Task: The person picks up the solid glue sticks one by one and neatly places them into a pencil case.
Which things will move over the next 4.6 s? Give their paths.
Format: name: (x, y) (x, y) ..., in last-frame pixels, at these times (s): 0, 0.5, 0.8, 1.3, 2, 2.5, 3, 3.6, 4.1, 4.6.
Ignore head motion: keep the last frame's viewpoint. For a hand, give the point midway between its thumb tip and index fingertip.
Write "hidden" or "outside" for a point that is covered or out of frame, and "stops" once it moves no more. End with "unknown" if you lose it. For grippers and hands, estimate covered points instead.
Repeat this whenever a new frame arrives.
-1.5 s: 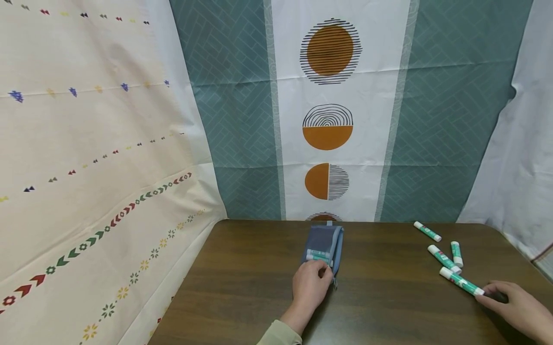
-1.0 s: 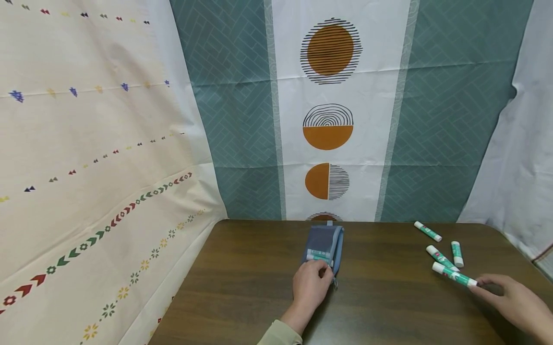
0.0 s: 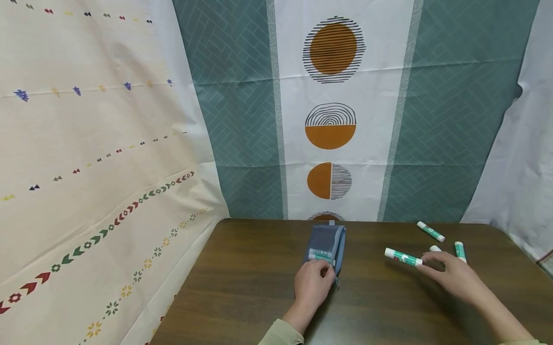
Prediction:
green and white glue stick: (404, 258) (384, 252) (378, 251) (367, 250) (351, 249) (343, 246) (333, 246) (325, 246) stops
right hand: (417, 265) (396, 258) (389, 255) (378, 255) (362, 252) (353, 249) (344, 249) (338, 248) stops

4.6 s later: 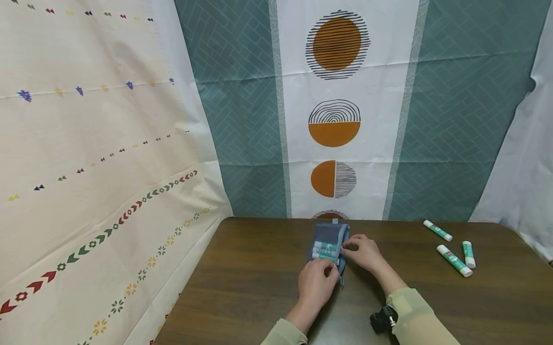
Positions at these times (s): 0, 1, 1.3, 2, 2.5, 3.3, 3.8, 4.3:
right hand: (340, 249) (347, 248) (357, 248) (380, 245) (403, 240) (444, 243) (464, 252) (472, 265)

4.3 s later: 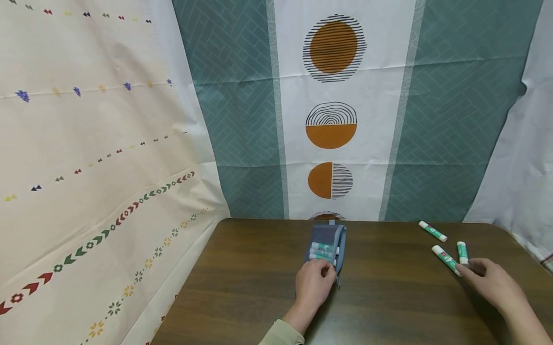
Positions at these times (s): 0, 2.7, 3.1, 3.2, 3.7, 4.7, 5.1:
green and white glue stick with red mark: (448, 261) hidden (445, 255) (444, 254) (433, 250) (391, 243) (367, 241)

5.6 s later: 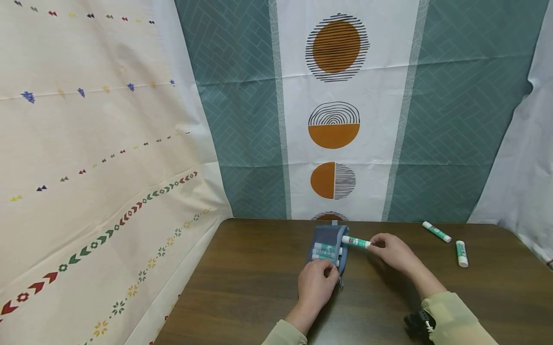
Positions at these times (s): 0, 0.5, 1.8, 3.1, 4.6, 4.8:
green and white glue stick with red mark: (357, 242) (344, 242) (329, 242) stops
right hand: (367, 248) (354, 245) (340, 245) stops

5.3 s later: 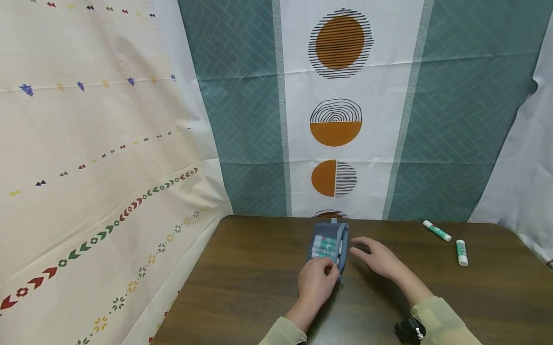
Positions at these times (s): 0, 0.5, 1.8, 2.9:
right hand: (350, 246) (361, 247) (408, 239) (450, 243)

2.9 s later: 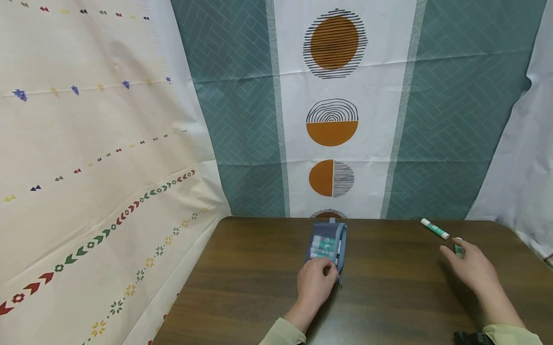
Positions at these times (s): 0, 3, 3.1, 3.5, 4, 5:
green and white glue stick: (459, 249) hidden hidden hidden (473, 247) (455, 238)

